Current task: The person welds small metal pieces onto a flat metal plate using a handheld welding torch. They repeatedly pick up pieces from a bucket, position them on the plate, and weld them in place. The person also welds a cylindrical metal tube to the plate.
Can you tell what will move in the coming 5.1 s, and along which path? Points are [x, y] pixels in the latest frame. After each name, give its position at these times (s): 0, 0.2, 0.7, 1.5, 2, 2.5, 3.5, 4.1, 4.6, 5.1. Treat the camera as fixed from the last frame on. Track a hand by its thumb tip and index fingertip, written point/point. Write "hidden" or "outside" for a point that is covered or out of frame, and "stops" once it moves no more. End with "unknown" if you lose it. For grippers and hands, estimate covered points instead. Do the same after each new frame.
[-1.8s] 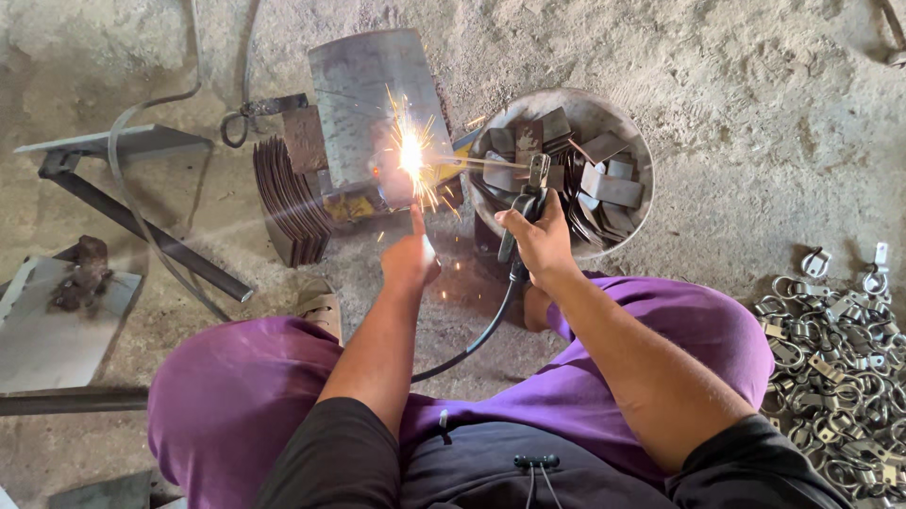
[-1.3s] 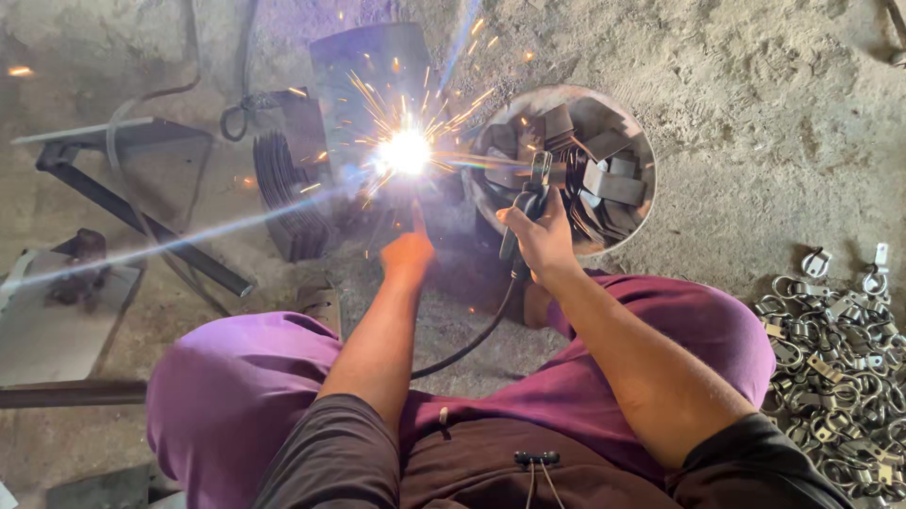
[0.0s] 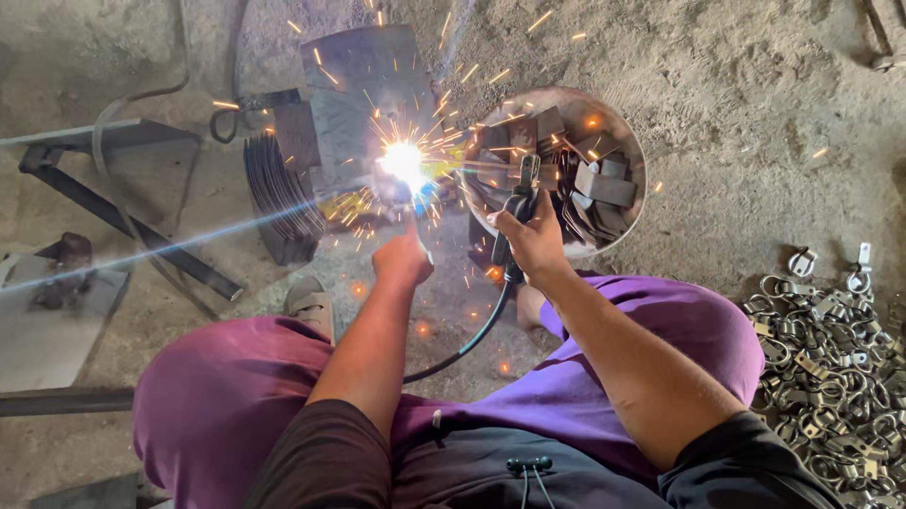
black welding electrode holder with rod: [520, 204] [523, 198] [521, 199] [521, 204] [520, 205] [518, 207] [519, 210] [516, 188] [401, 245] [403, 239]
left hand: [417, 264]/[404, 207] [423, 261]/[412, 216] [401, 267]/[389, 223] [406, 264]/[396, 207] [405, 266]/[399, 211] [408, 265]/[398, 212] [413, 265]/[406, 214] [411, 297]/[409, 243] [466, 325]/[465, 289] [464, 324]/[462, 291]
right hand: [494, 215]/[514, 199] [500, 212]/[515, 190] [493, 209]/[516, 197] [494, 213]/[513, 196] [492, 216]/[514, 198] [491, 216]/[512, 195] [493, 223]/[521, 195] [478, 189]/[523, 174] [401, 273]/[396, 205] [403, 267]/[402, 200]

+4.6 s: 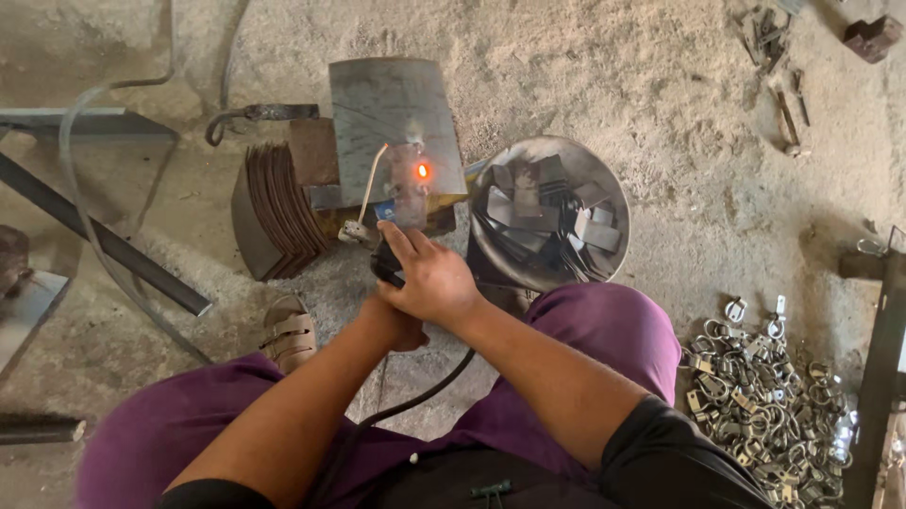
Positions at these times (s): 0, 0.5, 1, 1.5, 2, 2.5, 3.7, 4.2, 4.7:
left hand: [423, 344]/[422, 309] [426, 341]/[422, 311] [420, 335]/[419, 317] [424, 333]/[421, 314] [425, 335]/[422, 317] [423, 330]/[421, 317] stops
right hand: [380, 285]/[384, 218] [379, 281]/[386, 215] [379, 277]/[390, 213] [379, 277]/[391, 211] [382, 274]/[394, 212] [382, 276]/[394, 210] [390, 290]/[400, 225] stops

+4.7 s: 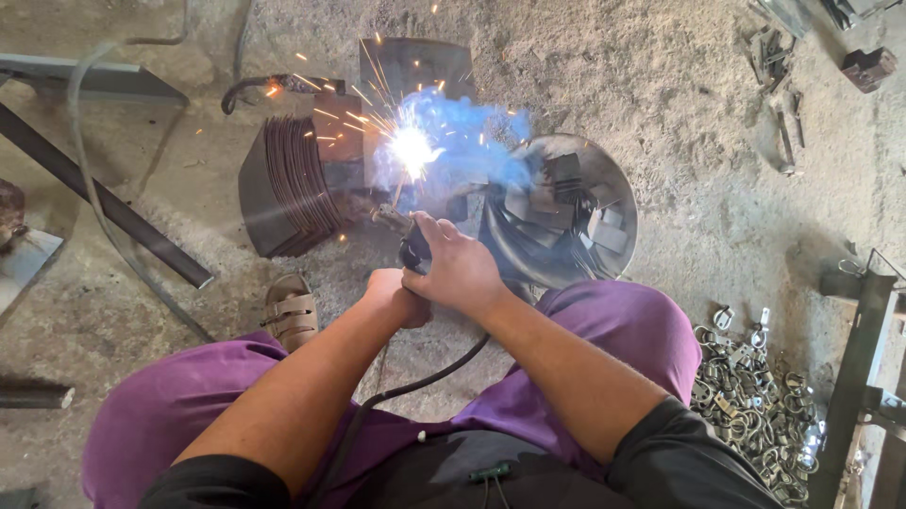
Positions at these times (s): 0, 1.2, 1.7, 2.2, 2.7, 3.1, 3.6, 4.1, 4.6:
black welding electrode holder with rod: [412, 242] [410, 242] [430, 228] [565, 163] [549, 167] [524, 170] [527, 180] [504, 224] [528, 168]
curved steel plate with welded bracket: [419, 112] [419, 112] [419, 112] [399, 117] [378, 134] [377, 114] [411, 190] [417, 209] [416, 175]
left hand: [424, 312]/[420, 303] [409, 312]/[408, 304] [400, 314]/[393, 290] [368, 217]/[398, 234] [322, 236]/[349, 244] [303, 196]/[326, 198] [295, 178]/[306, 196] [307, 184]/[310, 202] [306, 181]/[311, 185]
right hand: [406, 276]/[420, 211] [406, 278]/[416, 215] [424, 240]/[439, 197] [565, 145]/[557, 152] [524, 180]/[538, 162] [498, 196]/[530, 153] [500, 198]/[524, 166] [504, 223]/[497, 207] [527, 178]/[525, 150]

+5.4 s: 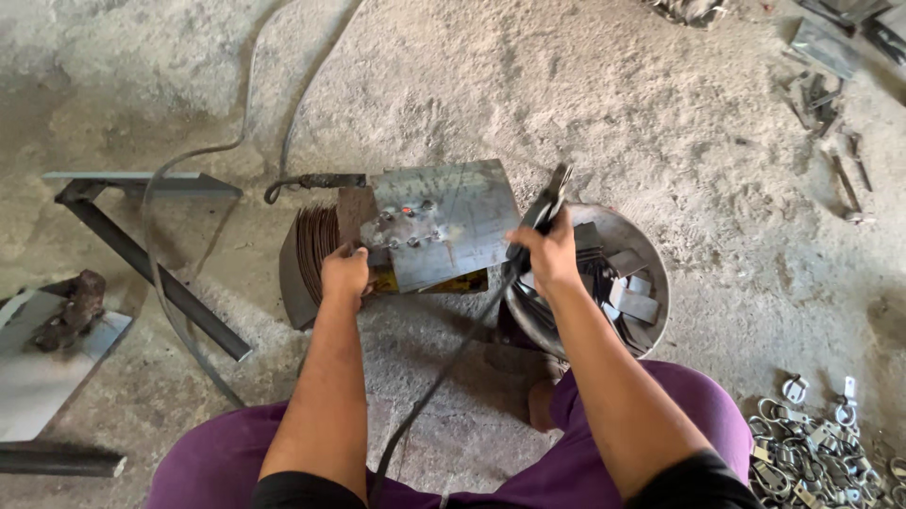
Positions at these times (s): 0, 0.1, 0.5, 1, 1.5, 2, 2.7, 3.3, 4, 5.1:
black welding electrode holder with rod: [542, 215] [543, 241] [504, 285] [490, 287] [493, 285] [493, 283] [493, 285] [491, 287] [526, 265] [536, 263]
curved steel plate with welded bracket: [444, 223] [443, 224] [434, 225] [434, 225] [434, 225] [434, 225] [434, 225] [434, 225] [431, 217] [421, 226]
left hand: [364, 248]/[357, 243] [358, 232]/[345, 224] [340, 244]/[327, 229] [343, 250]/[324, 231] [344, 246]/[327, 232] [344, 242]/[326, 228] [343, 242]/[323, 226] [342, 245]/[323, 229] [330, 259]/[313, 222] [339, 265]/[315, 222]
right hand: [513, 233]/[536, 209] [511, 265]/[535, 237] [473, 310]/[512, 280] [465, 310]/[500, 281] [469, 308]/[497, 274] [468, 306]/[494, 277] [467, 306]/[492, 278] [467, 308]/[493, 276] [495, 280]/[523, 251] [511, 279]/[535, 255]

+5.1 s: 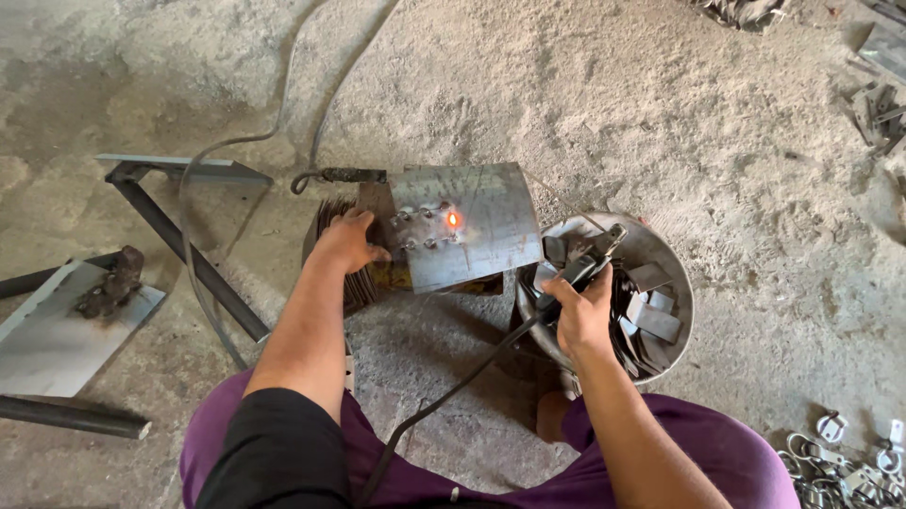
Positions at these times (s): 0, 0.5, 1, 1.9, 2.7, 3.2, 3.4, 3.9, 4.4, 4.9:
black welding electrode holder with rod: [579, 270] [596, 256] [632, 206] [586, 230] [626, 246] [629, 261] [629, 254] [625, 257] [672, 238] [733, 244]
curved steel plate with welded bracket: [466, 226] [477, 226] [327, 241] outside outside outside outside hidden hidden hidden
curved gray steel plate: hidden hidden hidden [341, 243] [341, 243] [349, 241] [348, 241] [315, 248] [340, 148] [467, 185]
left hand: [386, 259]/[367, 217] [412, 228]/[408, 236] [160, 210]/[189, 220] outside [278, 333]/[275, 331] [374, 263]/[359, 259] [367, 264]/[349, 258] [312, 260]/[305, 258] [296, 170]/[285, 172] [446, 238]/[473, 220]
right hand: [552, 285]/[578, 262] [578, 254]/[605, 241] [637, 184]/[637, 183] [561, 186]/[574, 173] [604, 256]/[625, 219] [600, 281]/[624, 236] [600, 282]/[623, 231] [594, 288]/[621, 233] [637, 257]/[672, 214] [704, 246]/[731, 217]

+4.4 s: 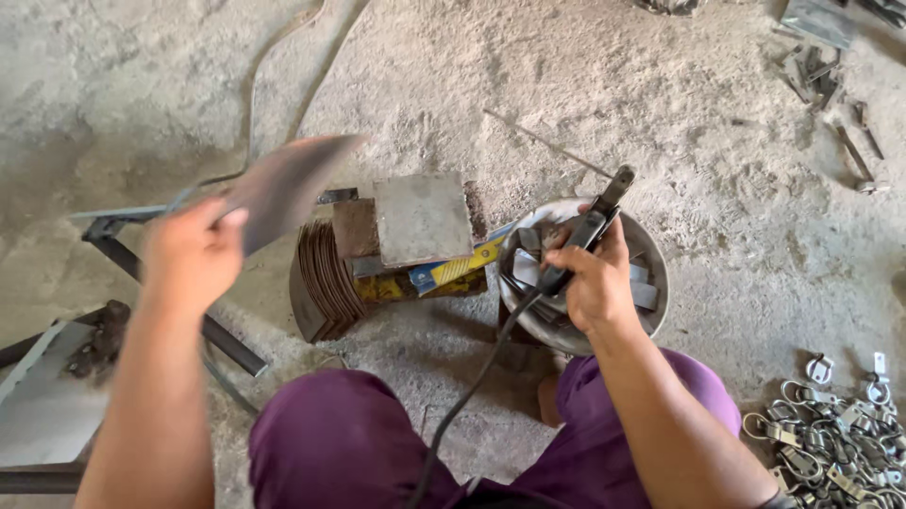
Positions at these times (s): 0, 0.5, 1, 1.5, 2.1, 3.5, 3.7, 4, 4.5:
black welding electrode holder with rod: [586, 232] [638, 230] [639, 231] [664, 233] [691, 236] [566, 249] [563, 251] [559, 255] [550, 257]
curved gray steel plate: [280, 191] [411, 208] stops
rusty bent metal strip: hidden [555, 248] [555, 248] [555, 248] [582, 231] [422, 261] stops
left hand: [240, 216]/[229, 219] [400, 261]/[423, 240] [409, 271]/[427, 253] [488, 281]/[480, 277] [533, 224]/[530, 223] [424, 282]/[426, 280] stops
right hand: [559, 254]/[583, 211] [613, 235]/[634, 207] [611, 244]/[629, 209] [637, 245]/[661, 212] [666, 244]/[689, 219] [544, 256]/[567, 239] [535, 260]/[560, 240] [526, 268]/[552, 244] [518, 273]/[544, 247]

